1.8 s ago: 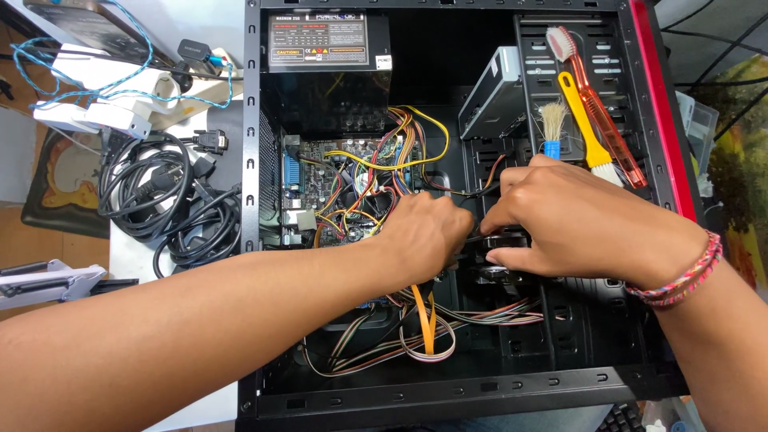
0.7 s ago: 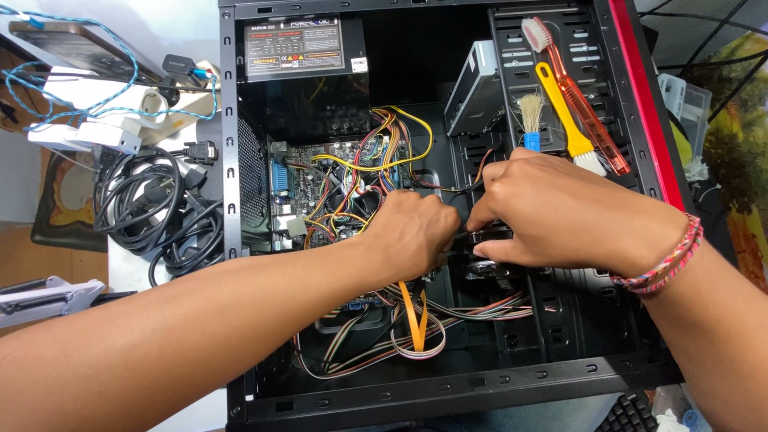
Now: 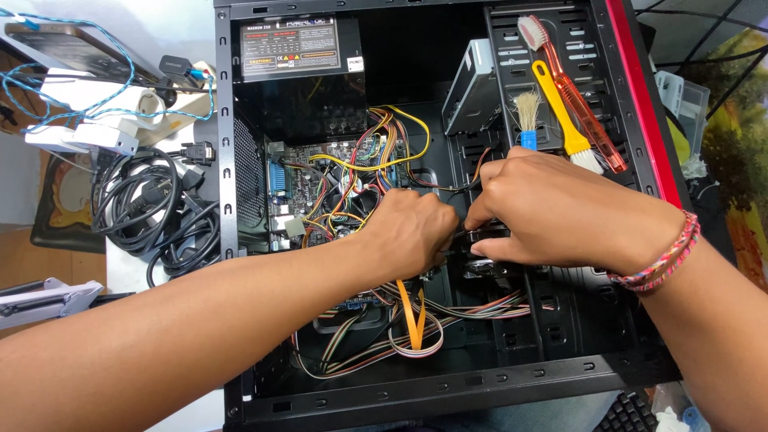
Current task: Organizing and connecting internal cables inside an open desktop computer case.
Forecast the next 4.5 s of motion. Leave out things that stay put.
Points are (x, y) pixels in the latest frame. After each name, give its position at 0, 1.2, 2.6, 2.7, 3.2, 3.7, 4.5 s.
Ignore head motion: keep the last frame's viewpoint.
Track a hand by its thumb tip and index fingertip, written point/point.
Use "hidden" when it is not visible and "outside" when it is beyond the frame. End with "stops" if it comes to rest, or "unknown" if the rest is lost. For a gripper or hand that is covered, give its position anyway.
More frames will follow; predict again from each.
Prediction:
right hand: (483, 255)/(470, 228) (479, 258)/(476, 231) (480, 260)/(489, 233) (480, 260)/(489, 231) stops

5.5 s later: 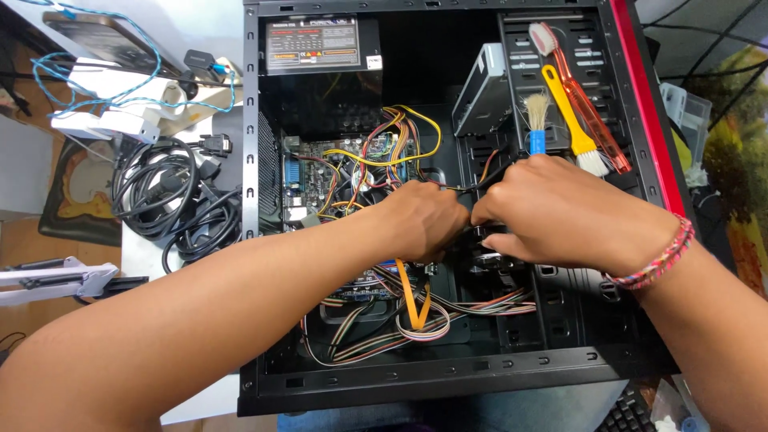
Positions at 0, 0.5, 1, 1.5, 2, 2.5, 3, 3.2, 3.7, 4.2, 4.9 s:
multicolored power cable bundle with white connectors: (394, 170) (395, 170) (433, 218) (413, 199) (401, 186) (409, 185) (411, 178) (418, 183) (413, 178) (410, 165) (428, 158)
left hand: (437, 253)/(435, 231) (442, 255)/(432, 241) (461, 199)/(463, 193) (379, 201)/(377, 190) (356, 200)/(360, 165) (396, 123)/(399, 102) (404, 84)/(426, 110) (425, 142)/(454, 105) (445, 120)/(442, 86) (422, 67)/(423, 72) (401, 127)/(398, 104)
right hand: (488, 251)/(475, 221) (485, 250)/(483, 227) (490, 233)/(486, 210) (496, 187)/(491, 170) (487, 195)/(485, 175) (478, 201)/(465, 167) (490, 226)/(460, 208) (480, 211)/(463, 192) (457, 226)/(457, 198) (448, 273)/(403, 244) (518, 161)/(497, 141)

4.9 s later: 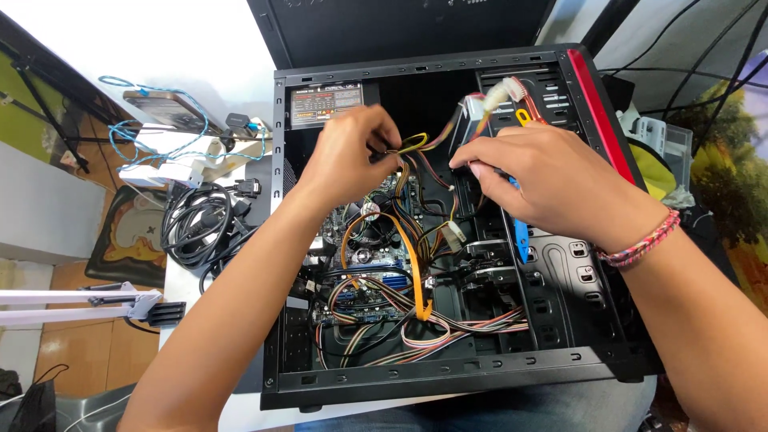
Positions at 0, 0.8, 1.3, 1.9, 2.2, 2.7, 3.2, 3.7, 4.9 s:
multicolored power cable bundle with white connectors: (414, 180) (425, 199) (409, 202) (413, 207) (414, 209) (417, 212) (403, 200) (407, 210) (408, 221)
orange SATA cable: (413, 258) (413, 258) (413, 258) (420, 301) (414, 299) (398, 307) (427, 294) stops
left hand: (394, 159)/(390, 142) (419, 214)/(421, 192) (416, 199)/(412, 192) (433, 301)/(435, 292) (410, 286)/(400, 281) (389, 292)/(395, 243) (432, 266)/(429, 227) (432, 278)/(432, 269) (439, 284)/(430, 283)
right hand: (479, 175)/(464, 162) (444, 217)/(440, 197) (446, 260)/(426, 239) (464, 229)/(468, 211) (464, 228)/(469, 212) (447, 240)/(446, 224) (451, 249)/(450, 224) (481, 271)/(480, 243) (486, 269)/(477, 255)

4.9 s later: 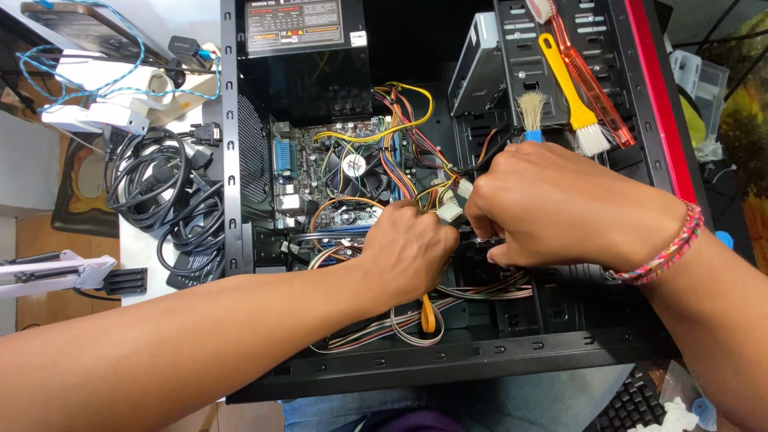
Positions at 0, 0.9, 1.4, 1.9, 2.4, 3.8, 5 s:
multicolored power cable bundle with white connectors: (406, 180) (413, 189) (414, 189) (414, 188) (416, 180) (435, 174) (422, 159)
left hand: (440, 256)/(429, 255) (437, 263)/(428, 262) (439, 262)/(439, 259) (437, 258)/(437, 258) (435, 250)/(429, 254) (416, 226)/(413, 205) (432, 218)/(417, 185)
right hand: (503, 250)/(493, 232) (495, 251)/(498, 229) (504, 247)/(498, 235) (505, 244)/(501, 230) (505, 245)/(506, 230) (503, 190)/(497, 179) (448, 180)/(456, 152)

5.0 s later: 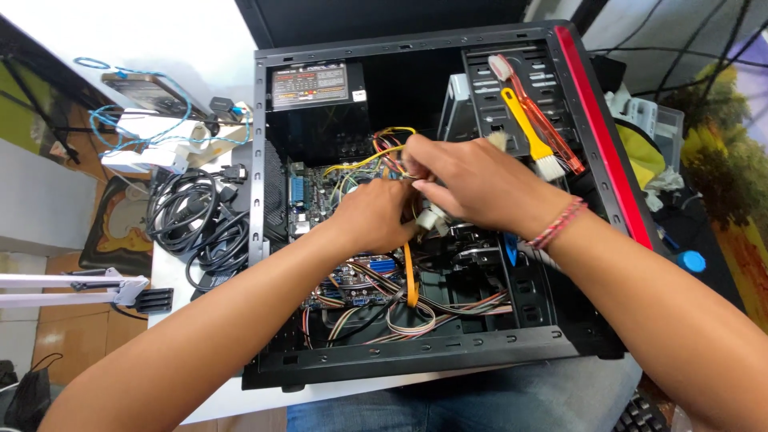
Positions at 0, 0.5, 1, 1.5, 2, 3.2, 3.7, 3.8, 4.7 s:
multicolored power cable bundle with white connectors: (402, 178) (408, 190) (406, 194) (402, 191) (399, 191) (408, 189) (406, 180) (405, 178) (395, 178)
orange SATA cable: (409, 271) (409, 271) (409, 271) (369, 275) (376, 248) (391, 251) stops
left hand: (416, 228)/(403, 203) (399, 236)/(396, 213) (396, 239)/(385, 222) (373, 260)/(381, 237) (377, 216)/(369, 186) (379, 210)/(400, 210) (379, 198)/(383, 196) (378, 191)/(388, 183) (378, 197)/(389, 200)
right hand: (418, 188)/(422, 167) (436, 232)/(432, 201) (450, 203)/(446, 191) (448, 208)/(443, 178) (441, 182)/(426, 166) (449, 192)/(437, 175) (454, 194)/(443, 186) (447, 189)/(437, 179) (431, 192)/(424, 188)

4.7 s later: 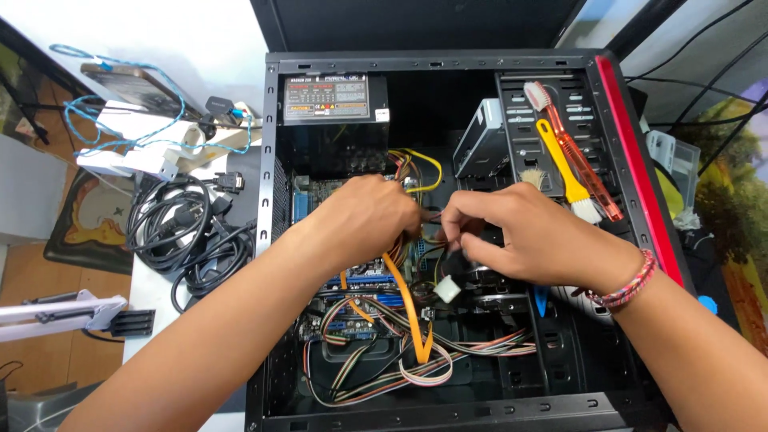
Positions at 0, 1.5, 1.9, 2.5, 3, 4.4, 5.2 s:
multicolored power cable bundle with white connectors: (418, 216) (415, 214) (414, 217) (411, 226) (408, 218) (397, 211) (412, 219)
left hand: (393, 231)/(405, 235) (378, 238)/(401, 244) (377, 243)/(401, 246) (384, 237)/(400, 242) (396, 209)/(427, 204) (374, 236)/(405, 238) (382, 207)/(399, 174)
right hand: (462, 243)/(455, 237) (452, 223)/(425, 208) (426, 209)/(412, 185) (435, 215)/(415, 203) (450, 215)/(443, 182) (405, 190)/(429, 200) (439, 179)/(438, 167)

